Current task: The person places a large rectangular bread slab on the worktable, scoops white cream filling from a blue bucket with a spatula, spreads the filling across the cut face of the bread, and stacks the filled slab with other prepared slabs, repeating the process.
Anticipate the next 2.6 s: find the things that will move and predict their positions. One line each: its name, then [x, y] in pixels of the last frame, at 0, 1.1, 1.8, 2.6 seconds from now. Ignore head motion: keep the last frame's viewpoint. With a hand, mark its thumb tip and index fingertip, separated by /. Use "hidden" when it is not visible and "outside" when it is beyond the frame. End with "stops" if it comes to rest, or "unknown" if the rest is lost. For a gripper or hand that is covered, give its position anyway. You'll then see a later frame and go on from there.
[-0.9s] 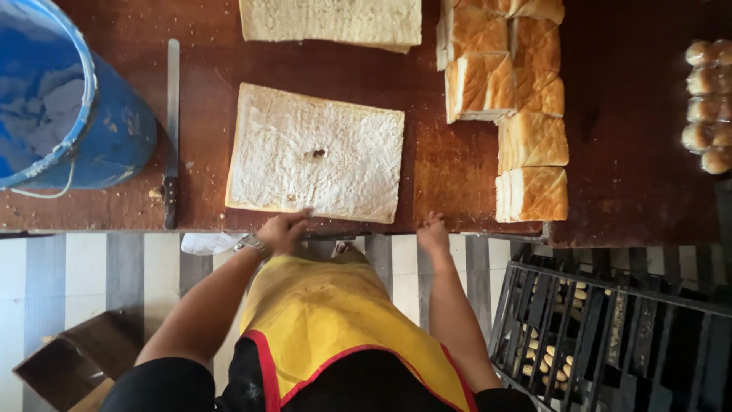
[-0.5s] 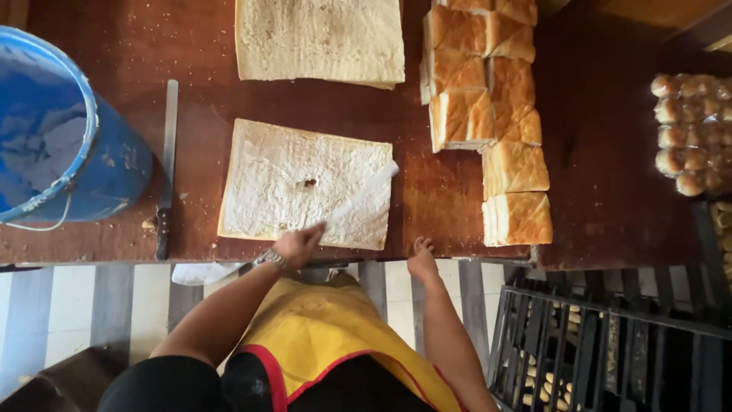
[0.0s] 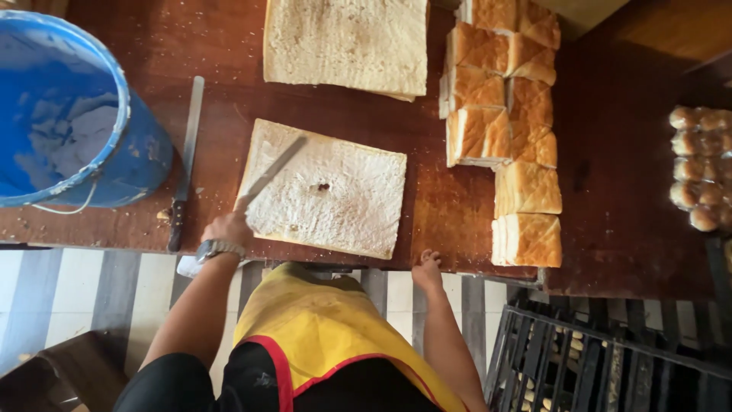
long metal spreading spatula: [268, 176] [280, 240] [311, 255] [204, 255]
left hand: [244, 216]/[245, 198] [237, 276]/[244, 270] [279, 291]/[282, 280] [171, 309]/[168, 292]

